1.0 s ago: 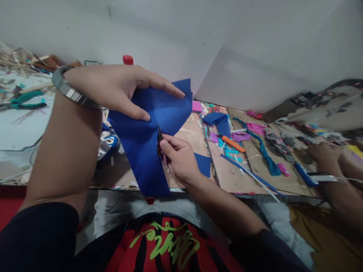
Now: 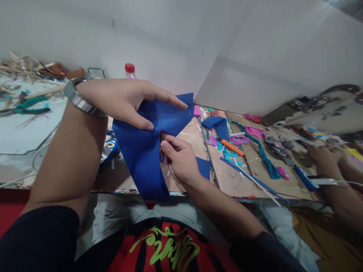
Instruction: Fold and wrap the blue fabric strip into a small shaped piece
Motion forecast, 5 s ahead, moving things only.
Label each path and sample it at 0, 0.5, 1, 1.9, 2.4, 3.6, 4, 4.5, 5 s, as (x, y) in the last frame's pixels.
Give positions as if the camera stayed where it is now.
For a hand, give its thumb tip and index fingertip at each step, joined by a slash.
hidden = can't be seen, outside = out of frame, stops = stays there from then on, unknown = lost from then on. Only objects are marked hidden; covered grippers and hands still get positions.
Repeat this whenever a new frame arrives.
blue fabric strip: (177, 119) (176, 120) (176, 120) (178, 120) (178, 121) (179, 122) (180, 123) (182, 126) (181, 123)
small thread snips: (163, 147) (163, 147) (163, 146) (164, 143) (164, 141) (164, 137) (166, 136) (168, 135) (167, 145)
left hand: (158, 128)/(185, 107) (158, 129)/(184, 108) (160, 129)/(186, 110) (159, 133)/(189, 112) (161, 136)/(189, 116) (160, 134)/(189, 115) (160, 136)/(192, 117) (158, 142)/(196, 121) (160, 135)/(193, 113)
right hand: (159, 141)/(155, 135) (160, 140)/(156, 134) (160, 138)/(155, 133) (161, 137)/(157, 133) (161, 135)/(155, 132) (163, 135)/(158, 129) (164, 132)/(159, 129) (165, 131)/(161, 134) (162, 139)/(160, 135)

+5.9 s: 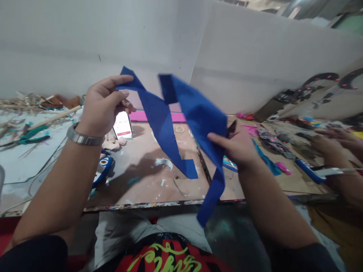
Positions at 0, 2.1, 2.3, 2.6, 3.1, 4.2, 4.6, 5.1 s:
blue fabric strip: (159, 121) (105, 140) (119, 144) (137, 149) (138, 149) (140, 153) (142, 154) (139, 155)
wider blue fabric piece: (203, 125) (164, 114) stops
small thread snips: (232, 130) (163, 129) stops
right hand: (205, 135)/(205, 128) (147, 166)/(127, 160) (160, 139)/(141, 145) (164, 149)/(163, 149) (165, 153)/(166, 151) (175, 156)/(171, 149) (178, 156)/(174, 145) (184, 155)/(182, 153)

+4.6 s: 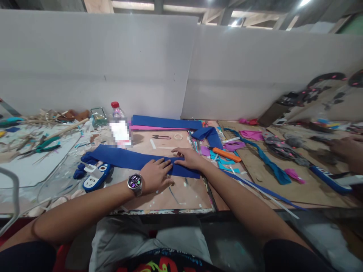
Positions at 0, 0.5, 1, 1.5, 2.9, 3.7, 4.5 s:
blue fabric strip: (139, 160) (136, 162) (133, 161) (132, 161) (131, 162) (140, 165) (138, 167)
left hand: (175, 180)/(173, 164) (171, 180)/(170, 164) (171, 182)/(172, 163) (169, 180)/(170, 165) (168, 177)/(166, 163) (152, 150)/(148, 143) (157, 154)/(155, 149)
right hand: (175, 162)/(171, 152) (181, 162)/(179, 159) (171, 161)/(169, 159) (173, 157)/(169, 154) (174, 157)/(176, 157) stops

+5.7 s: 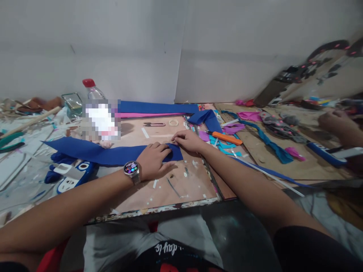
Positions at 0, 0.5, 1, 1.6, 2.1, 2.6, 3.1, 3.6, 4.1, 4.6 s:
right hand: (176, 139)/(172, 141) (174, 146)/(170, 144) stops

